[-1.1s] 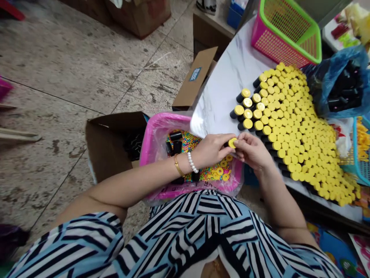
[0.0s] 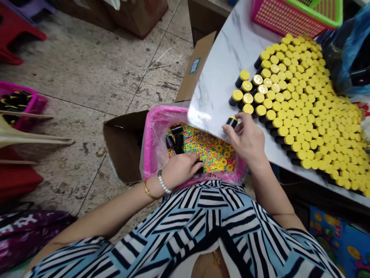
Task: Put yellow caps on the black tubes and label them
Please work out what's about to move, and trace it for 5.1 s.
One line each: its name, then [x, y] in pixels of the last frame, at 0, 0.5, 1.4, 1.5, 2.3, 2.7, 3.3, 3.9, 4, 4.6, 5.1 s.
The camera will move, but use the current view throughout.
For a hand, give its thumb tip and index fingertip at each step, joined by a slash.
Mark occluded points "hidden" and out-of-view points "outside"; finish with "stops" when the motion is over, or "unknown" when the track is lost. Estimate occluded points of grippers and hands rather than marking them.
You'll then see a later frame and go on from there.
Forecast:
black tube: [231, 123] [251, 122] stops
yellow cap: [234, 118] [257, 120] stops
black tube: [199, 168] [203, 161] [206, 162] [206, 163] [208, 161] [208, 159] [212, 160] [212, 154] [213, 142] [211, 127] [211, 127]
yellow cap: hidden hidden hidden [223, 154] [231, 167] [235, 174] [236, 168] [228, 161] [228, 148] [220, 127] [220, 126]
left hand: [202, 165]/[197, 164] [201, 163]/[205, 157] [206, 167]/[212, 160] [205, 167]/[212, 161] [208, 164]/[215, 158] [208, 161]/[211, 156] [211, 165]/[216, 157] [211, 159]/[215, 149] [212, 148]/[216, 137] [214, 132]/[216, 123] [216, 132]/[217, 125]
right hand: [225, 127]/[235, 118] [249, 128]/[256, 137] [219, 154]/[219, 148] [221, 155]/[223, 152] [231, 169]/[227, 167] [232, 178]/[231, 174] [231, 173]/[233, 168] [228, 158]/[232, 155] [228, 146]/[232, 143] [216, 122]/[219, 123] [216, 121]/[221, 124]

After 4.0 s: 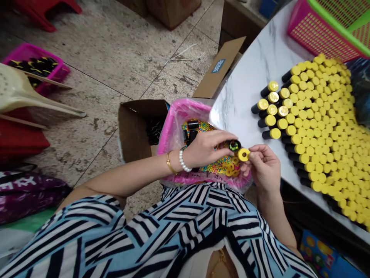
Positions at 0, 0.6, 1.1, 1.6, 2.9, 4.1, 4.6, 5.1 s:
black tube: [233, 145] [232, 131] [232, 130] [231, 132] [256, 151] [279, 143] stops
yellow cap: [243, 154] [239, 132] [239, 131] [238, 132] [263, 151] [288, 143] stops
black tube: hidden hidden hidden hidden hidden [219, 163] [213, 156] [208, 157]
left hand: [232, 151]/[238, 141] [235, 136]/[240, 128] [239, 137]/[239, 130] [240, 136]/[244, 124] [252, 157]/[265, 149] [217, 166]/[224, 162] [211, 160]/[217, 156] [206, 161]/[206, 156]
right hand: [248, 153]/[251, 151] [241, 127]/[243, 129] [242, 126]/[244, 130] [245, 128]/[247, 132] [258, 157]/[267, 151] [235, 166]/[232, 163] [238, 167]/[236, 163] [238, 166]/[235, 163]

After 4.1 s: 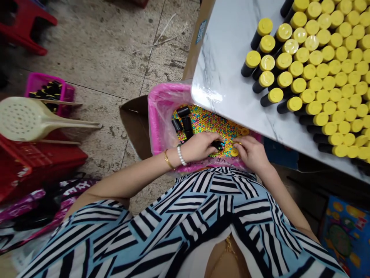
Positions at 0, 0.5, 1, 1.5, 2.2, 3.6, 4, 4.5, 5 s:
black tube: [217, 145] [210, 139] [206, 141] [211, 142] [216, 139] [219, 137] [227, 102] [223, 104] [224, 100]
yellow cap: [237, 144] [240, 143] [239, 142] [235, 147] [231, 146] [240, 138] [235, 103] [227, 99] [229, 95]
left hand: [216, 149]/[223, 143] [208, 143]/[214, 138] [205, 146]/[204, 140] [208, 148]/[213, 139] [214, 147]/[216, 134] [216, 142]/[224, 130] [222, 107]/[231, 94] [223, 106]/[229, 95] [229, 92]/[231, 98]
right hand: [236, 145]/[232, 142] [238, 146]/[236, 142] [237, 144]/[234, 142] [234, 149]/[232, 145] [239, 151]/[237, 154] [243, 140]/[240, 132] [236, 99]/[237, 91] [227, 95]/[229, 92] [226, 91]/[230, 90]

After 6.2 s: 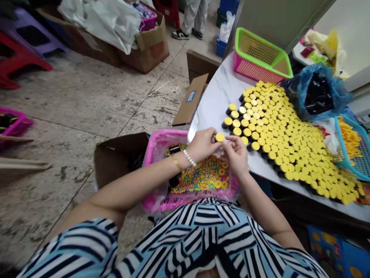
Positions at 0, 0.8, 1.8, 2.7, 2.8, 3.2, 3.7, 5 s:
black tube: [214, 138] [225, 135] stops
yellow cap: [220, 137] [229, 132] stops
black tube: hidden [177, 168] [194, 165] [207, 178] [210, 178] [220, 148] stops
yellow cap: hidden hidden [224, 174] [227, 182] [227, 185] [237, 163] [224, 150] [222, 148]
left hand: [221, 143]/[217, 139] [181, 167]/[179, 163] [192, 169]/[200, 162] [206, 181]/[213, 174] [208, 179]/[215, 174] [216, 151]/[220, 144] [218, 153]/[222, 147] [225, 160]/[224, 142]
right hand: [224, 143]/[227, 140] [219, 174]/[221, 171] [225, 179]/[222, 170] [226, 181]/[227, 179] [227, 183]/[229, 180] [238, 162]/[241, 160] [225, 150]/[228, 144] [224, 147]/[226, 147]

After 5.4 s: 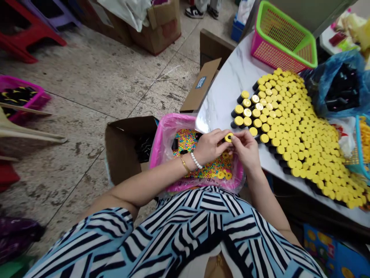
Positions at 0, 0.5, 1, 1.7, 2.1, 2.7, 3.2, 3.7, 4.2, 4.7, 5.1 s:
black tube: [224, 140] [223, 142] [226, 142] [233, 135] [238, 132] stops
yellow cap: [229, 137] [228, 140] [230, 140] [243, 130] stops
black tube: hidden hidden hidden hidden hidden [210, 163] [212, 163] [213, 164] [213, 164] [220, 162] [222, 136]
yellow cap: hidden hidden hidden hidden hidden hidden hidden hidden [223, 159] [231, 171] [229, 137]
left hand: [231, 144]/[232, 135] [230, 145]/[233, 135] [226, 144]/[227, 140] [195, 146]/[193, 146] unknown
right hand: [233, 139]/[234, 138] [231, 137]/[234, 136] [226, 139]/[227, 134] [237, 136]/[231, 130] [224, 168]/[220, 161] [218, 171]/[216, 171] [227, 168]/[229, 165] [224, 158]/[225, 151] [223, 163]/[223, 154] [233, 169]/[235, 166] [233, 136]/[235, 138]

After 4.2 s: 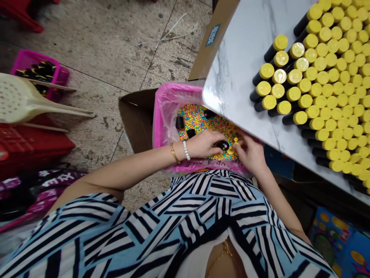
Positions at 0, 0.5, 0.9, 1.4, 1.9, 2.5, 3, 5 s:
black tube: [223, 145] [231, 146] [235, 112] [231, 112] [229, 113] [229, 114] [228, 121] hidden
yellow cap: [236, 140] [245, 158] [245, 115] [238, 112] [236, 111] [238, 113] [235, 119] hidden
left hand: [221, 148]/[227, 143] [231, 150]/[236, 143] [235, 120]/[237, 110] [233, 121]/[236, 111] [235, 119]/[240, 111] [241, 122]/[245, 112] [236, 130]/[244, 120] [272, 62]/[256, 22]
right hand: [236, 144]/[236, 134] [247, 155]/[250, 152] [252, 114]/[254, 116] [244, 107]/[247, 113] [242, 106]/[246, 114] [254, 115]/[247, 118] [245, 119]/[248, 124] [261, 134]/[291, 105]

